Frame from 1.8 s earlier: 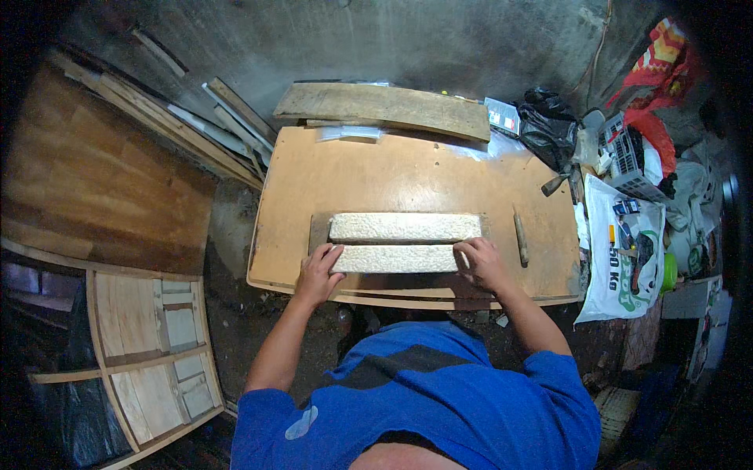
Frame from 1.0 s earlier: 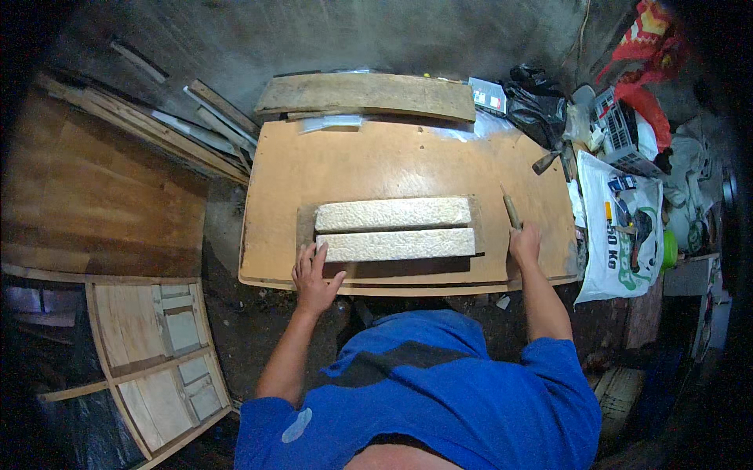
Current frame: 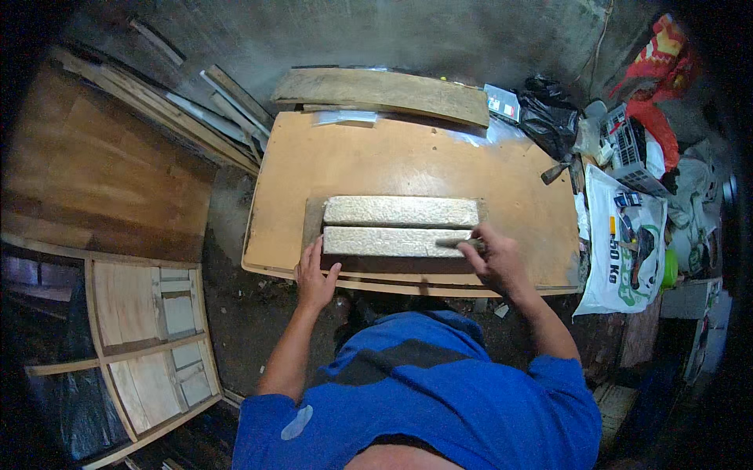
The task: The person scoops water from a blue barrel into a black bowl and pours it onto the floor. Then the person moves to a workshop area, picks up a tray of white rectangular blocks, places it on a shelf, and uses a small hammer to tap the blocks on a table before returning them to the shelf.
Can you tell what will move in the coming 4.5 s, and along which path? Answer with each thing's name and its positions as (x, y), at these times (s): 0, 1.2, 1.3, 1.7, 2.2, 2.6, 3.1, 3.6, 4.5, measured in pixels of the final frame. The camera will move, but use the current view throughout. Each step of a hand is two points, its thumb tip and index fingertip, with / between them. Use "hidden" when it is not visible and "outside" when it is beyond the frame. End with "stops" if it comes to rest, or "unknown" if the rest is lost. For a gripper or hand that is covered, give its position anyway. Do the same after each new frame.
wooden-handled pointed tool: (461, 243) (352, 217) (363, 214) (420, 209) (479, 204) (510, 213) (436, 201) (399, 195) (511, 183)
left hand: (339, 267)/(319, 239) (341, 273)/(321, 245) (341, 273)/(320, 245) (341, 275)/(318, 244) (340, 277)/(317, 245) (341, 276)/(318, 244) (343, 278)/(318, 244) (333, 283)/(310, 255) (315, 244)/(304, 236)
right hand: (470, 241)/(483, 234) (363, 224)/(377, 215) (373, 213)/(388, 204) (435, 203)/(448, 200) (484, 206)/(493, 207) (514, 212)/(522, 215) (446, 203)/(459, 200) (413, 193)/(424, 188) (494, 227)/(494, 229)

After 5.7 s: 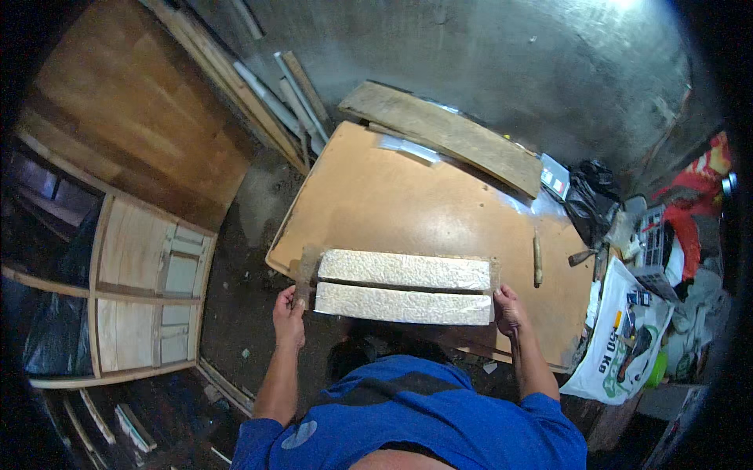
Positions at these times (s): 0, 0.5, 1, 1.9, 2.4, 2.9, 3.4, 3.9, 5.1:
wooden tray with two white blocks: (400, 288) (320, 309) (229, 354) (163, 392) (133, 425) hidden hidden hidden hidden
left hand: (302, 301)/(297, 288) (234, 348)/(226, 337) (182, 397)/(176, 389) (196, 455)/(193, 446) (285, 467)/(286, 464) outside outside outside (181, 442)/(182, 435)
right hand: (493, 292)/(490, 286) (432, 291)/(416, 269) (330, 323)/(311, 307) (221, 352)/(198, 343) (168, 368)/(157, 376) (94, 445)/(88, 451) unknown

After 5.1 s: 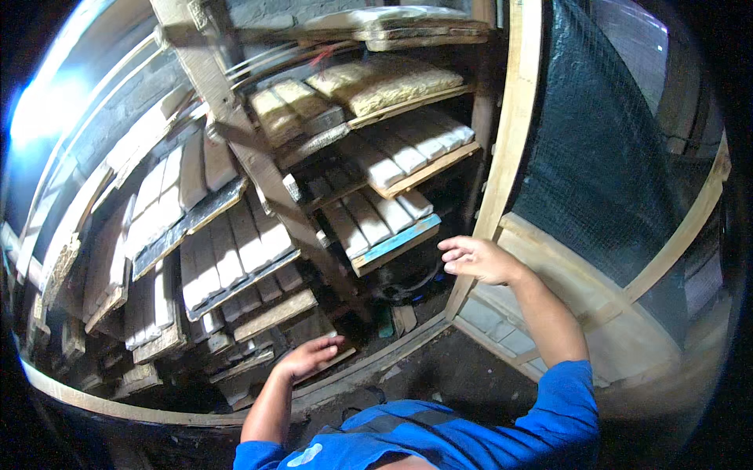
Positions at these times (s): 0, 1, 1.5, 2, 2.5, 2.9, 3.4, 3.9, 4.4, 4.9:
wooden tray with four wrapped white blocks: (394, 27) (394, 27) (380, 24) (364, 10) (376, 13) (378, 17) (380, 15) (382, 17) (407, 18) (481, 50)
left hand: (335, 352)/(340, 342) (362, 60)/(388, 58) (372, 37)/(387, 27) (343, 12)/outside (339, 5)/outside (356, 11)/(373, 4) (338, 5)/outside (313, 4)/outside (300, 1)/outside (321, 11)/outside
right hand: (447, 268)/(440, 248) (478, 26)/(473, 59) (440, 4)/(435, 13) outside outside outside/(407, 2) outside/(418, 4) outside/(429, 1) outside (641, 79)/(612, 60)

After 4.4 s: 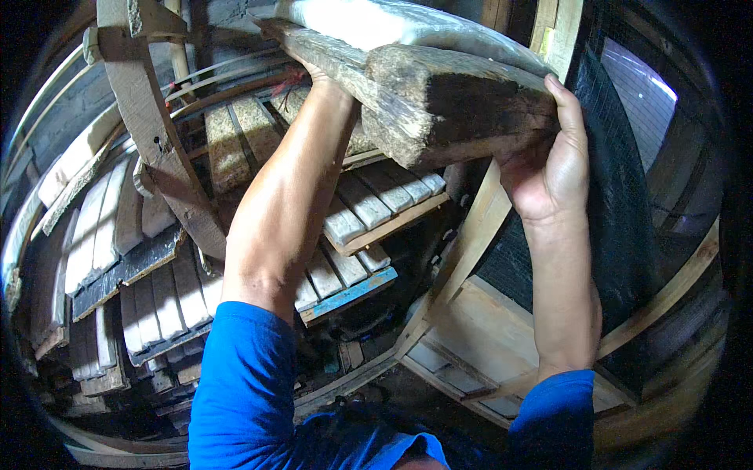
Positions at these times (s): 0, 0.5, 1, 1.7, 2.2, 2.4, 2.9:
wooden tray with four wrapped white blocks: (421, 70) (537, 183) (610, 304) (552, 444) outside outside outside
left hand: (278, 12)/outside (300, 40)/(360, 22) (419, 174)/(556, 163) (441, 419)/(559, 444) outside outside outside
right hand: (556, 79)/(525, 70) (681, 253)/(663, 223) (687, 368)/(687, 331) unknown

